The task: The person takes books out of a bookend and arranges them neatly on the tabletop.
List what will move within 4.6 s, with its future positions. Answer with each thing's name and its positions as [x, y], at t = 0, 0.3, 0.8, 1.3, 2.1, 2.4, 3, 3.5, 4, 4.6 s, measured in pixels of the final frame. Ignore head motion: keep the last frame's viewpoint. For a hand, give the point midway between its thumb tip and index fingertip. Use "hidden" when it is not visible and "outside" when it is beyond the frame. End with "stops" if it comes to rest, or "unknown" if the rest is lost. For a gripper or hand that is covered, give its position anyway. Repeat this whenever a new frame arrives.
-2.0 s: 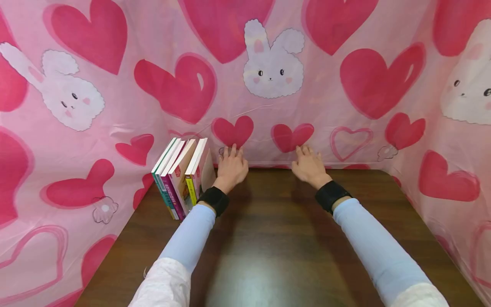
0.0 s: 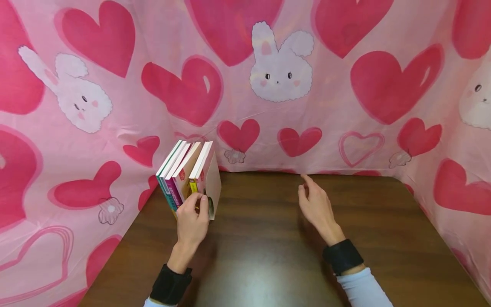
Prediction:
green and yellow book: [166, 174] [166, 174] [166, 174] [166, 174] [166, 175] [166, 175] [163, 181] [163, 184] [162, 187] [161, 189]
left hand: [204, 200] [173, 207] [158, 201] [164, 200] [164, 200] [165, 201] [164, 206] stops
right hand: [301, 181] [298, 187] [300, 191] stops

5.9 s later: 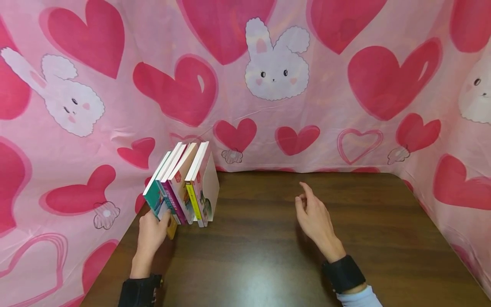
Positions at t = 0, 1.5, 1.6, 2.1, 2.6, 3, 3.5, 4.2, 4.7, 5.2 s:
green and yellow book: [157, 194] [154, 206] [153, 208] [151, 213] [147, 220] [147, 225] [146, 230] [147, 234] [151, 235] [159, 235]
left hand: [163, 207] [155, 219] [155, 221] [151, 228] [146, 235] [145, 244] [143, 249] [143, 254] [147, 255] [155, 253]

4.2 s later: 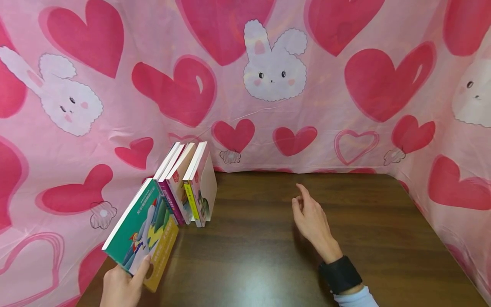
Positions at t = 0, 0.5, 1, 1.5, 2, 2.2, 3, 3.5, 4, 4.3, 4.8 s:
green and yellow book: [144, 234] [148, 235] [156, 235] [163, 235] [172, 233] [179, 231] [201, 222] [213, 218] [219, 216] [224, 214] [235, 213]
left hand: [140, 254] [144, 255] [152, 253] [159, 252] [169, 250] [175, 245] [197, 234] [208, 229] [214, 226] [217, 224] [227, 221]
right hand: [296, 193] [296, 193] [297, 193] [297, 193] [296, 194] [296, 193] [296, 194] [291, 196] [288, 198] [284, 198] [267, 205]

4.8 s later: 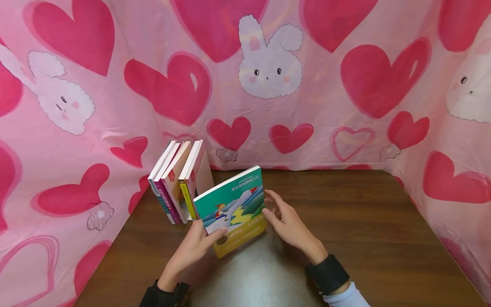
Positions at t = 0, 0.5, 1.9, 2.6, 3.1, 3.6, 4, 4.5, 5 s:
green and yellow book: [232, 211] [239, 212] [247, 205] [252, 202] [258, 203] [264, 204] [269, 205] [273, 210] [275, 213]
left hand: [224, 220] [230, 218] [218, 212] [224, 210] [230, 208] [238, 206] [244, 205] [249, 211] [254, 214]
right hand: [264, 203] [264, 204] [272, 201] [276, 197] [279, 197] [283, 199] [289, 202] [292, 209] [295, 213]

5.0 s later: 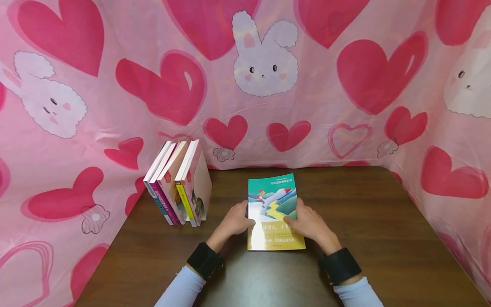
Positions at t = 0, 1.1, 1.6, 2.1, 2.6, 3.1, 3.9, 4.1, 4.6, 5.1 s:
left hand: [252, 214] [255, 217] [255, 220] [254, 222] [254, 221] [254, 220] [254, 210] [252, 208] [230, 201] [200, 207]

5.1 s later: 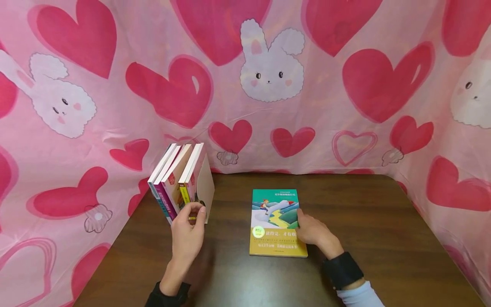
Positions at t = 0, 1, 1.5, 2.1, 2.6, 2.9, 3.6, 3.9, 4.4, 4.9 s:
blue-gray book with teal spine: [160, 182] [160, 182] [160, 182] [157, 184] [155, 187] [154, 188] [153, 193] [154, 193] [156, 197] [155, 198]
left hand: [202, 210] [154, 204] [157, 200] [157, 200] [154, 205] [157, 204] [156, 207] [158, 208] [163, 207] [163, 209]

